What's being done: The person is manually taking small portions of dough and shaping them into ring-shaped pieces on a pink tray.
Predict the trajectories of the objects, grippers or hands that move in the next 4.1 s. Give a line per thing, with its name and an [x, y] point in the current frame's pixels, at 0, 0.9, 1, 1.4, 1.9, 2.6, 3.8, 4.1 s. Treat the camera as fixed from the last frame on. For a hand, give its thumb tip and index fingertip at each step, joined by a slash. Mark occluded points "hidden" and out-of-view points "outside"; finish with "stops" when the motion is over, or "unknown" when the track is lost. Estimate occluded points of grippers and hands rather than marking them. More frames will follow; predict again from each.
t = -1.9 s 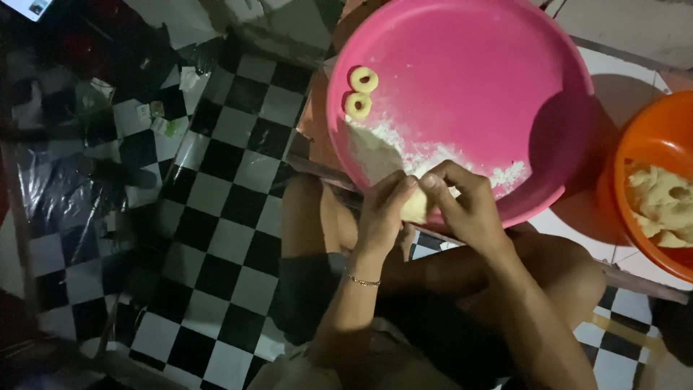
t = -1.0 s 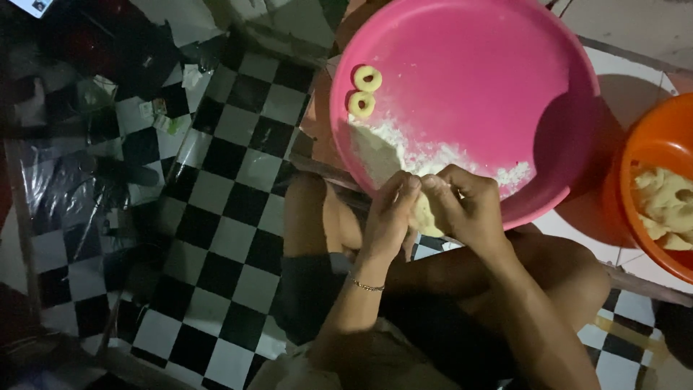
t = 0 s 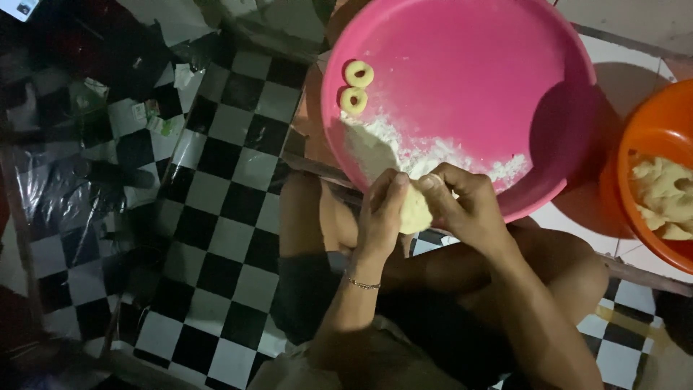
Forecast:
small piece of pale yellow dough: [415, 210] [419, 207] [418, 210] [421, 214] [425, 213] [426, 211] [408, 191] [414, 197]
left hand: [403, 176]/[412, 198] [406, 182]/[414, 198] [410, 182]/[417, 201] [413, 183]/[416, 190] [425, 191]/[425, 196] [421, 190]/[424, 198] [399, 176]/[403, 186] [413, 183]/[412, 188]
right hand: [424, 178]/[424, 197] [428, 177]/[428, 201] [427, 179]/[427, 205] [435, 174]/[425, 197] [434, 172]/[432, 188] [429, 172]/[437, 194] [416, 181]/[420, 185] [422, 178]/[424, 180]

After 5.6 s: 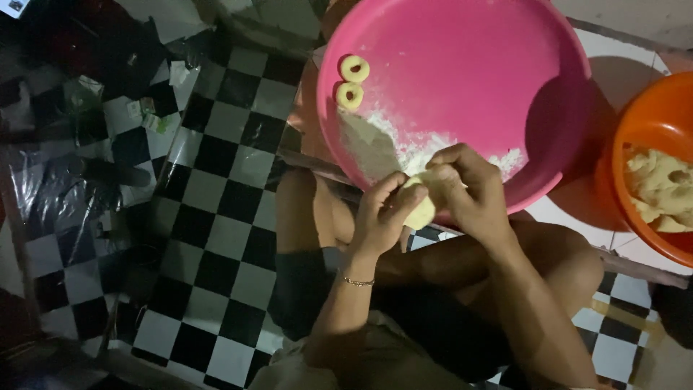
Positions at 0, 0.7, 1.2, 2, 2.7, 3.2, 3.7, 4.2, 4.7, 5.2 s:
small piece of pale yellow dough: [422, 200] [423, 188] [410, 184] [425, 193] [420, 193] [420, 190] [425, 188] [420, 170] [392, 165] [398, 160]
left hand: [422, 190]/[418, 199] [416, 181]/[414, 191] [401, 178]/[399, 189] [413, 190]/[415, 185] [398, 179]/[407, 192] [411, 178]/[415, 192] [399, 171]/[403, 176] [406, 157]/[428, 170] [377, 167]/[389, 156] [397, 175]/[400, 155]
right hand: [436, 164]/[433, 173] [422, 177]/[430, 176] [418, 184]/[422, 179] [436, 173]/[434, 179] [431, 172]/[435, 182] [440, 168]/[432, 185] [436, 170]/[433, 178] [431, 167]/[436, 165] [402, 199]/[403, 191] [416, 186]/[419, 170]

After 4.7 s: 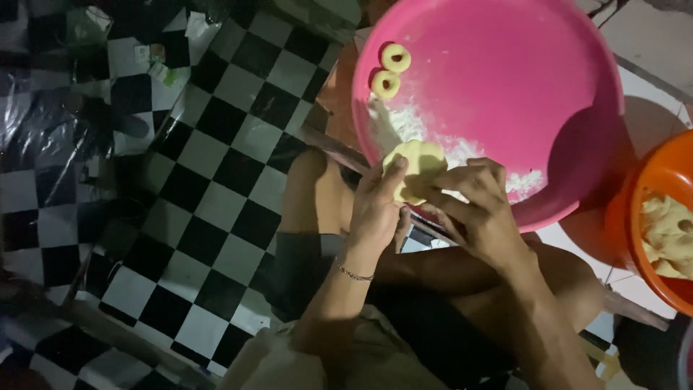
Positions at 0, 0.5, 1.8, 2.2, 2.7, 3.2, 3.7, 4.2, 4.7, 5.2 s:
small piece of pale yellow dough: [416, 169] [423, 166] [439, 165] [424, 168] [435, 175] [435, 172] [442, 167] [431, 178] [430, 180] [438, 178]
left hand: [399, 169]/[410, 160] [425, 181]/[425, 160] [436, 193]/[437, 168] [427, 178]/[421, 164] [447, 189]/[435, 170] [421, 175]/[420, 150] [436, 185]/[424, 154] [425, 176]/[421, 162] [431, 185]/[422, 168] [432, 184]/[437, 157]
right hand: [422, 205]/[423, 197] [434, 194]/[442, 179] [449, 183]/[468, 172] [451, 198]/[447, 185] [448, 198]/[463, 175] [464, 179]/[465, 173] [443, 194]/[458, 181] [447, 202]/[445, 191] [438, 199]/[442, 188] [451, 196]/[450, 186]

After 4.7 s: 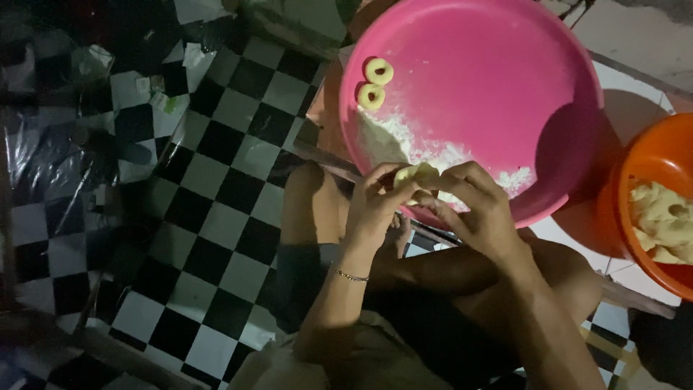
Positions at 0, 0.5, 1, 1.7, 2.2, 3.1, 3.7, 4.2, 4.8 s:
left hand: [418, 185]/[409, 170] [417, 183]/[422, 157] [412, 185]/[404, 167] [417, 190]/[405, 173] [428, 191]/[428, 163] [425, 195]/[422, 176] [425, 200]/[428, 175] [416, 192]/[417, 170] [411, 190]/[412, 171]
right hand: [426, 198]/[428, 187] [438, 194]/[436, 184] [427, 203]/[427, 187] [428, 205]/[429, 191] [438, 199]/[442, 191] [431, 202]/[443, 195] [439, 199]/[436, 195] [440, 195]/[433, 195] [435, 202]/[428, 188]

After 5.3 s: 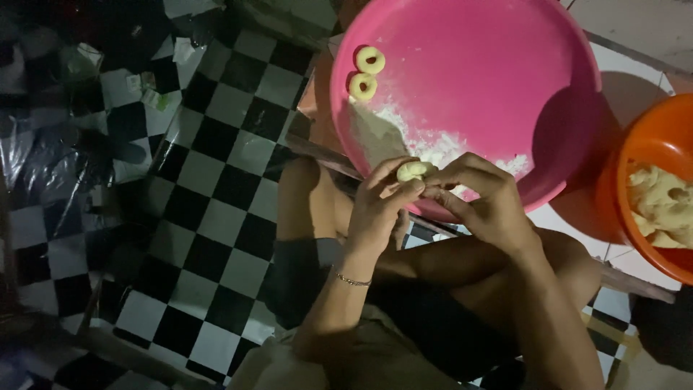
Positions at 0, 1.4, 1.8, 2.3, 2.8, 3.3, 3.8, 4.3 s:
left hand: [419, 187]/[414, 159] [417, 181]/[420, 155] [408, 174]/[403, 157] [412, 181]/[414, 159] [429, 193]/[422, 161] [397, 175]/[420, 164] [426, 194]/[423, 166] [422, 196]/[423, 167]

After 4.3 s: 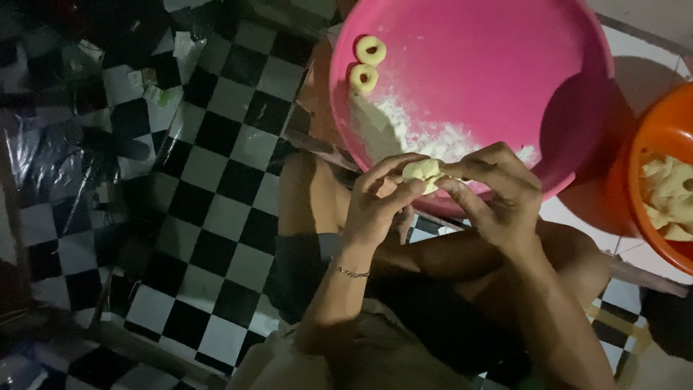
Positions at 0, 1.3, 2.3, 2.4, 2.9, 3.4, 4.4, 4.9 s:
left hand: [423, 189]/[423, 159] [428, 195]/[423, 158] [421, 188]/[427, 154] [425, 191]/[433, 158] [425, 190]/[431, 164] [418, 188]/[431, 166] [413, 187]/[432, 165] [405, 179]/[423, 158]
right hand: [444, 180]/[445, 167] [452, 177]/[447, 169] [444, 185]/[441, 173] [444, 183]/[437, 173] [440, 185]/[431, 176] [437, 192]/[430, 177] [432, 190]/[427, 181] [444, 182]/[444, 169]

